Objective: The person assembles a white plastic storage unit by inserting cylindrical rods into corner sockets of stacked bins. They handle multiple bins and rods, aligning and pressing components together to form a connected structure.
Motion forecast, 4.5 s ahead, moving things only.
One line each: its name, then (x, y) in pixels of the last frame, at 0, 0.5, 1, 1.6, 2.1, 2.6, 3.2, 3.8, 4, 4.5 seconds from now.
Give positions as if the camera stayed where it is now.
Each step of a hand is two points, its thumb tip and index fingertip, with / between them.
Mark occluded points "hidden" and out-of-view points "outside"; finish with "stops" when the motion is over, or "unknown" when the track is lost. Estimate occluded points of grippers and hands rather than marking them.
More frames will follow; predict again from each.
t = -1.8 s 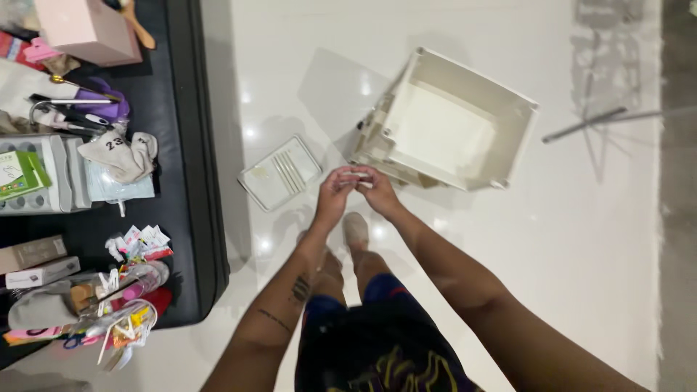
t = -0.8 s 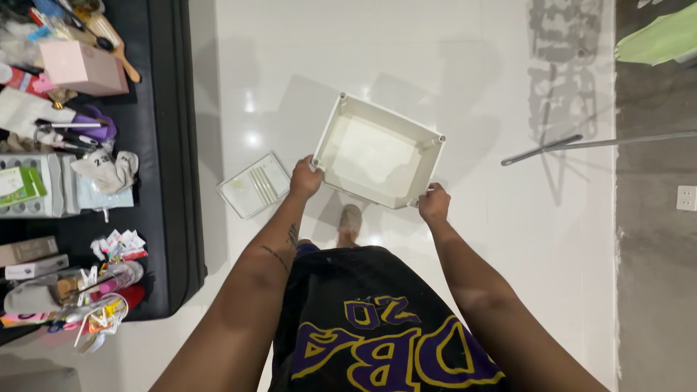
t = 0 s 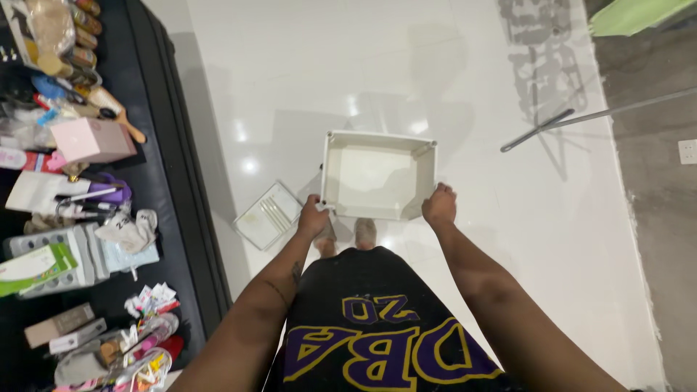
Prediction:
white plastic storage bin: (378, 174) (391, 177) (394, 178) (387, 183) (388, 182) (388, 179) stops
white wheeled cart base with rods: (350, 181) (337, 171) (340, 178) (335, 181) (333, 185) (335, 178) (329, 183) stops
left hand: (327, 210)/(319, 198) (330, 222)/(332, 207) (339, 213)/(335, 207) (339, 215)/(336, 205) (340, 222)/(338, 213) (320, 221)/(321, 219) (335, 196)/(337, 191) (330, 202)/(336, 199) stops
right hand: (430, 200)/(441, 184) (327, 207)/(324, 198) (325, 203)/(335, 203) (316, 214)/(325, 204) (317, 216)/(319, 211) (307, 196)/(316, 193) (313, 208)/(317, 202) stops

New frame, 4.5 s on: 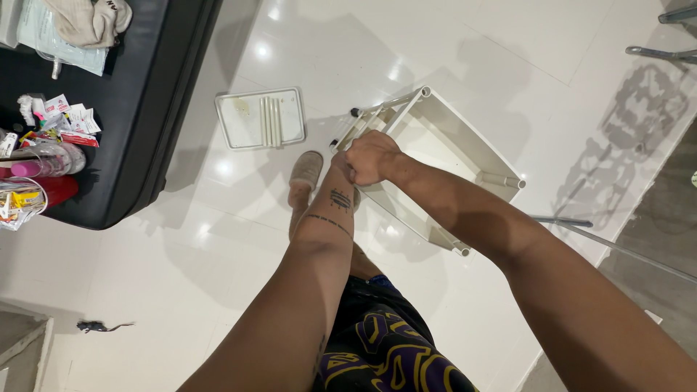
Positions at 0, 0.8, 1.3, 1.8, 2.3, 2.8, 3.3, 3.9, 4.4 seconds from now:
white plastic storage bin: (444, 169) (445, 170) (451, 166) (458, 159) (482, 157) (492, 145) (479, 143) (472, 144) (480, 154)
white wheeled cart base with rods: (366, 120) (367, 120) (366, 122) (365, 129) (389, 123) (401, 124) (390, 126) (393, 114) (389, 135)
small white plastic piece: hidden hidden hidden (372, 169) (405, 172) (425, 175) (403, 171) hidden hidden
left hand: (356, 149)/(365, 148) (355, 152)/(366, 151) (354, 162)/(362, 159) (364, 171)/(368, 153) (391, 169)/(393, 154) (396, 179)/(403, 164) (383, 175)/(391, 156) (414, 139)/(396, 124) (417, 175)/(402, 154)
right hand: (360, 174)/(368, 169) (360, 177)/(368, 172) (363, 179)/(370, 169) (379, 130)/(381, 127) (398, 172)/(405, 158) (423, 179)/(430, 171) (389, 181)/(400, 177) (369, 174)/(387, 163) (385, 201)/(393, 190)

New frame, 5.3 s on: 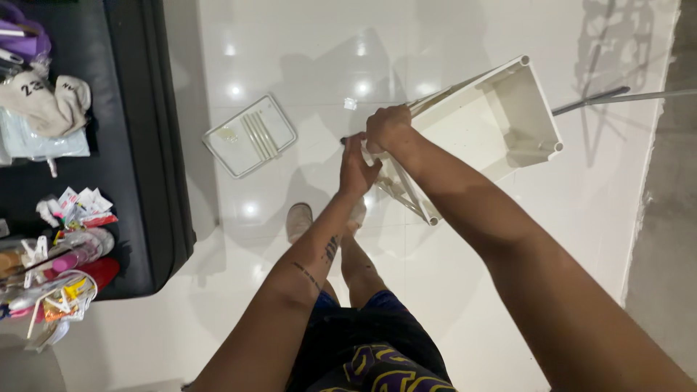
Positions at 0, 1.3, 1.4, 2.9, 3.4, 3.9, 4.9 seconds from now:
white plastic storage bin: (474, 136) (455, 153) (453, 154) (456, 142) (450, 146) (441, 143) (416, 97)
white wheeled cart base with rods: (392, 180) (399, 117) (400, 118) (395, 113) (385, 117) (375, 120) (350, 106)
left hand: (379, 163)/(368, 137) (367, 152)/(367, 150) (370, 152)/(370, 150) (368, 158)/(367, 156) (352, 152)/(357, 155) (353, 153)/(359, 154) (333, 150)/(337, 150)
right hand: (380, 147)/(382, 137) (355, 166)/(365, 164) (361, 164)/(368, 163) (362, 172)/(366, 164) (353, 180)/(363, 175) (351, 187)/(358, 178) (348, 186)/(352, 175)

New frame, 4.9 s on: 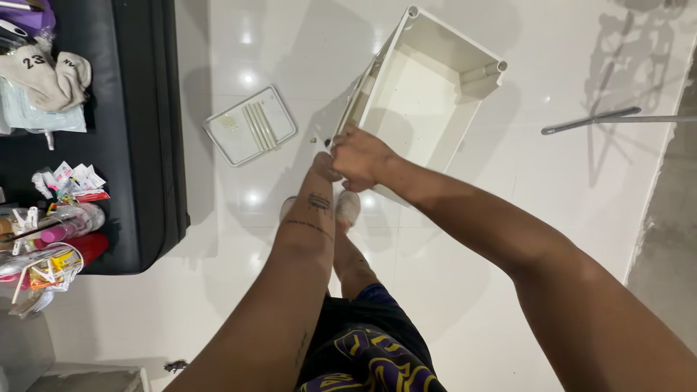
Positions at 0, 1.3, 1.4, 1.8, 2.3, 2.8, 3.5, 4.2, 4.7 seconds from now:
white plastic storage bin: (423, 98) (436, 158) (431, 160) (424, 178) (428, 178) (432, 178) (424, 186) (411, 192) (416, 185)
white wheeled cart base with rods: (357, 103) (374, 172) (371, 172) (368, 125) (381, 122) (370, 125) (386, 124) (368, 136) (367, 124)
left hand: (338, 148)/(342, 148) (367, 113)/(373, 97) (357, 125)/(361, 111) (340, 162)/(342, 145) (335, 146)/(347, 145) (335, 151)/(340, 153) (345, 138)/(360, 142) (339, 139)/(353, 144) (326, 144)/(340, 149)
right hand: (349, 180)/(354, 169) (386, 194)/(390, 172) (385, 203)/(386, 180) (362, 207)/(361, 182) (344, 169)/(342, 149) (370, 158)/(374, 144) (343, 172)/(346, 155) (329, 183)/(330, 174) (336, 175)/(330, 175)

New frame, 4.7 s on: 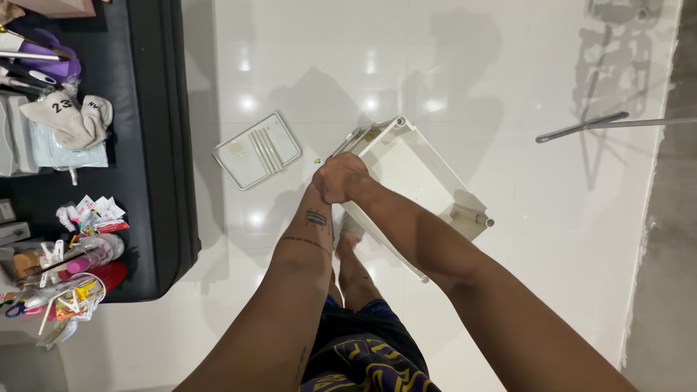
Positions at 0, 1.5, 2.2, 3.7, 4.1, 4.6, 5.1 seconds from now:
white plastic storage bin: (412, 196) (417, 192) (397, 162) (455, 215) (432, 187) (418, 150) (390, 124)
white wheeled cart base with rods: (359, 142) (342, 144) outside stops
left hand: (323, 162)/(336, 166) (312, 169)/(327, 173) (290, 168)/(305, 171) (408, 232)/(375, 185) (369, 201)/(358, 164) (333, 155)/(363, 141) (283, 115)/(307, 87)
right hand: (333, 193)/(328, 192) (336, 198)/(339, 191) (310, 198)/(318, 193) (378, 139)/(395, 134) (506, 124)/(534, 106) (514, 182)/(473, 165) (510, 231)/(481, 209)

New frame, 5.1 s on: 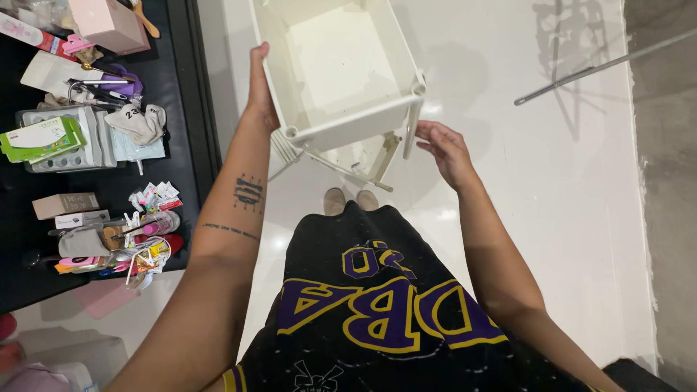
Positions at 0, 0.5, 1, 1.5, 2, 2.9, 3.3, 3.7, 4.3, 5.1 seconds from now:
white plastic storage bin: (340, 65) (336, 46) (341, 50) (372, 5) (351, 14) (352, 40) (360, 51) (355, 56) (339, 55) (333, 60)
white cylindrical rod: (411, 131) (419, 79) (443, 54) (465, 86) (433, 149) hidden hidden hidden hidden hidden
left hand: (265, 47)/(289, 53) (232, 18)/(281, 14) (239, 36)/(285, 32) (292, 46)/outside (392, 159)/(398, 148) (361, 142)/(372, 137) (370, 148)/(383, 143) (372, 149)/(381, 144) (367, 147)/(376, 139) (378, 151)/(384, 143)
right hand: (434, 129)/(417, 124) (422, 95)/(422, 74) (441, 69)/(436, 62) (456, 105)/(458, 94) (422, 152)/(420, 148) (368, 138)/(369, 128) (393, 137)/(392, 135) (385, 153)/(387, 140) (391, 135)/(391, 137) (385, 131)/(386, 131)

